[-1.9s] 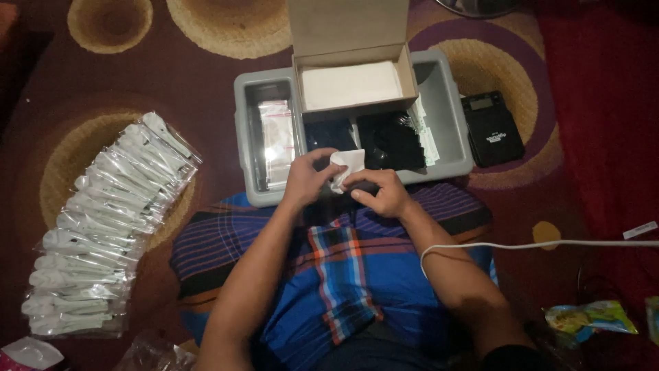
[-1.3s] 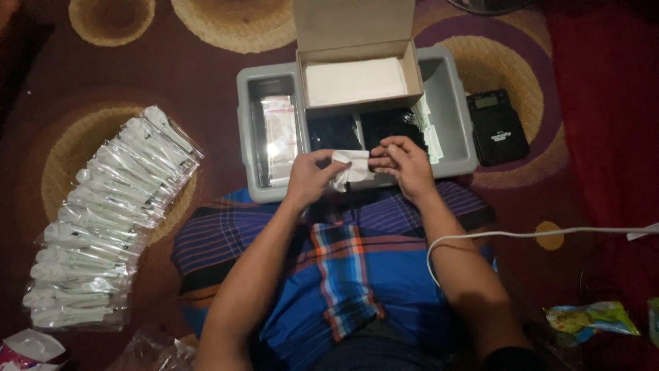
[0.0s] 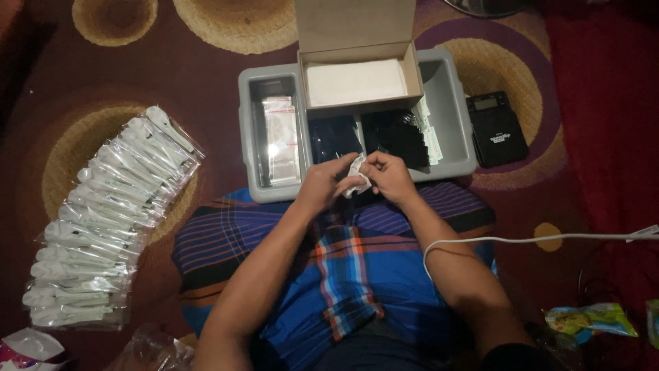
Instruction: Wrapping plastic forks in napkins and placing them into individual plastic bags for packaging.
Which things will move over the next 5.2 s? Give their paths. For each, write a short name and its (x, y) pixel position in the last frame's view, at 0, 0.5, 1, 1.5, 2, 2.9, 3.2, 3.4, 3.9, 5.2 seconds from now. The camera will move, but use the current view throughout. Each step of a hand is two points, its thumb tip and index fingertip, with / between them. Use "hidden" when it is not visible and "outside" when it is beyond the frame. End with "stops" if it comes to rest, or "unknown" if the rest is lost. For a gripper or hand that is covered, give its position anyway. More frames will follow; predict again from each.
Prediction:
black plastic cutlery in white napkin: (356, 175) (355, 177) (350, 177) (349, 173) (348, 170) (332, 154) stops
left hand: (362, 182)/(357, 155) (363, 178)/(357, 159) (350, 161)/(352, 158) (350, 158)/(351, 152) (352, 166)/(344, 159) (320, 138)/(316, 142) (315, 136)/(311, 139) (310, 135)/(308, 140) (314, 135)/(313, 138) (307, 133)/(308, 137)
right hand: (361, 166)/(362, 167) (356, 172)/(360, 170) (349, 178)/(358, 171) (349, 179)/(354, 180) (348, 180)/(354, 178) (357, 168)/(356, 165) (358, 167)/(358, 163) (360, 163)/(359, 160) (362, 159)/(358, 158) (355, 165)/(358, 161)

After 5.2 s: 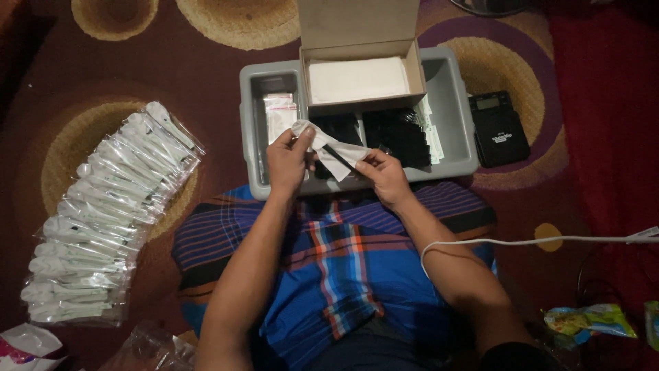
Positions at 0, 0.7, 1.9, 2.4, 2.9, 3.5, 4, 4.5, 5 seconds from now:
black plastic cutlery in white napkin: (329, 151) (329, 151) (330, 155) (336, 172) (338, 173) (360, 148) stops
left hand: (310, 130)/(310, 134) (309, 130)/(309, 134) (321, 135)/(318, 137) (335, 150)/(331, 149) (342, 159)/(338, 146) (347, 156)/(339, 141) (351, 167)/(351, 159) (352, 172)/(353, 170) (354, 177)/(353, 175)
right hand: (357, 164)/(360, 159) (355, 165)/(355, 164) (343, 183)/(348, 161) (344, 206)/(337, 152) (344, 206)/(341, 148) (350, 183)/(375, 122) (353, 177)/(384, 121) (354, 183)/(381, 123) (352, 187)/(378, 123)

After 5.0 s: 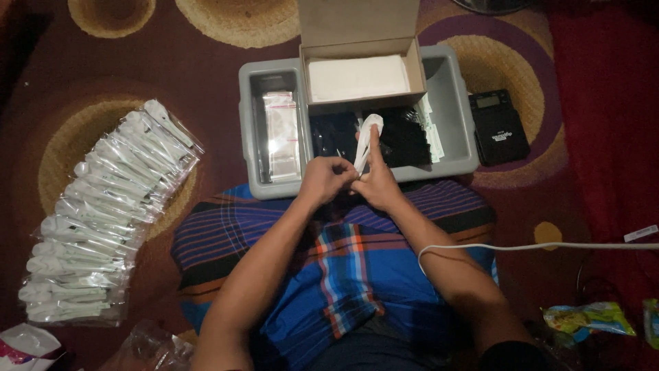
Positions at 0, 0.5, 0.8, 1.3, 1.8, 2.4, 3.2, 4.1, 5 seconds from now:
black plastic cutlery in white napkin: (364, 145) (363, 144) (363, 142) (375, 137) (383, 134) (392, 129) (525, 131) (510, 123) (500, 120)
left hand: (353, 176)/(353, 174) (356, 175)/(352, 168) (352, 174)/(351, 169) (359, 166)/(358, 165) (362, 168)/(362, 164) (364, 173)/(364, 169) (424, 116)/(422, 120) (434, 119)/(430, 123) (414, 119)/(437, 97)
right hand: (351, 186)/(377, 122) (349, 178)/(380, 122) (351, 180)/(380, 124) (368, 159)/(394, 125) (368, 154)/(405, 121) (372, 152)/(414, 116) (514, 130)/(551, 138) (497, 126)/(532, 130) (482, 125)/(525, 122)

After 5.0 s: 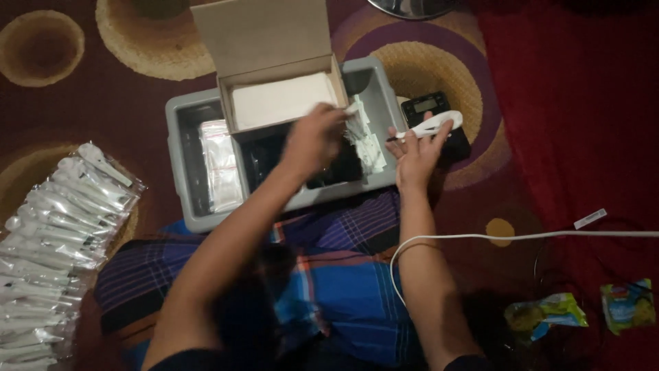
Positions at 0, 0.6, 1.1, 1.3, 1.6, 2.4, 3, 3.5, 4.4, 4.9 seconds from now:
black plastic cutlery in white napkin: (428, 127) (318, 155) (278, 176) (275, 178) (276, 178) (281, 177) (282, 175) (282, 177) (288, 175) (290, 174)
paper-wrapped toothpick: (349, 110) (274, 192) (278, 192) (277, 192) (278, 191) (282, 188) (283, 187) (283, 187) (289, 185) (289, 184)
left hand: (330, 141)/(347, 118) (266, 203)/(266, 193) (273, 205)/(269, 195) (275, 208)/(271, 199) (276, 209)/(272, 204) (282, 211)/(276, 205) (283, 211)/(279, 198) (282, 210)/(279, 197) (284, 212)/(278, 202) (285, 211)/(281, 204)
right hand: (411, 135)/(454, 126) (305, 181)/(335, 139) (279, 206)/(291, 158) (275, 217)/(282, 162) (274, 219)/(284, 159) (282, 197)/(285, 159) (285, 195)/(290, 157) (281, 196)/(285, 157) (287, 192)/(294, 152) (286, 193)/(297, 151)

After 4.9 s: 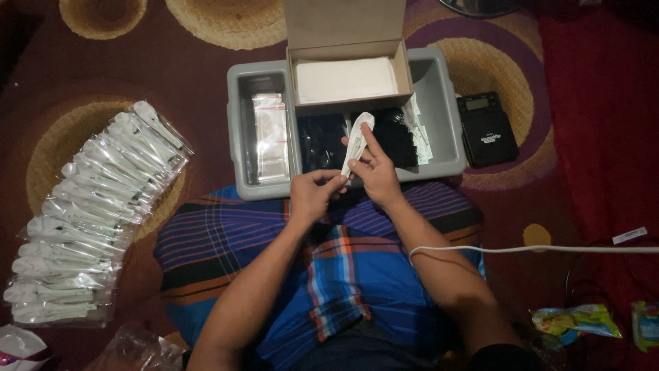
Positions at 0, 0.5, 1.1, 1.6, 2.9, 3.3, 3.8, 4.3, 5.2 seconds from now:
black plastic cutlery in white napkin: (355, 145) (356, 144) (360, 142) (361, 142) (382, 128) stops
paper-wrapped toothpick: (353, 155) (355, 152) (357, 150) (359, 149) (379, 138) stops
right hand: (349, 163)/(365, 123) (348, 164)/(366, 122) (350, 161)/(372, 120) (354, 158)/(376, 120) (374, 144)/(400, 110) stops

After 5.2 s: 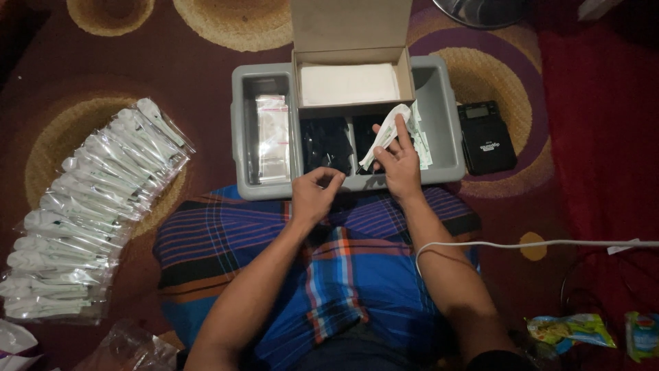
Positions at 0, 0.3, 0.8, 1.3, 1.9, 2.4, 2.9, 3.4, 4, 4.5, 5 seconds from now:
black plastic cutlery in white napkin: (385, 134) (386, 134) (390, 131) (399, 130) (397, 133) (385, 138) (368, 147) (352, 156) (355, 151) (348, 168) (357, 185)
paper-wrapped toothpick: (382, 142) (383, 142) (387, 139) (397, 138) (395, 140) (383, 146) (367, 156) (352, 164) (355, 160) (349, 176) (361, 194)
small clear plastic bag: hidden hidden hidden hidden (275, 139) (270, 147) (312, 165) (324, 162) (318, 157) (326, 188) (345, 217)
left hand: (341, 177)/(341, 177) (341, 176)/(341, 176) (282, 143)/(274, 138) (272, 156)/(271, 149) (274, 137)/(275, 144) (265, 122)/(264, 120) (310, 160)/(315, 153) (318, 153)/(315, 145) (316, 152)/(288, 128) (317, 180)/(324, 151) (330, 226)/(340, 219)
right hand: (376, 148)/(402, 115) (376, 148)/(402, 116) (382, 147)/(410, 112) (391, 143)/(419, 113) (389, 147)/(416, 115) (376, 153)/(401, 118) (361, 169)/(380, 127) (348, 177)/(359, 133) (352, 171)/(364, 129) (349, 190)/(350, 144) (365, 206)/(353, 159)

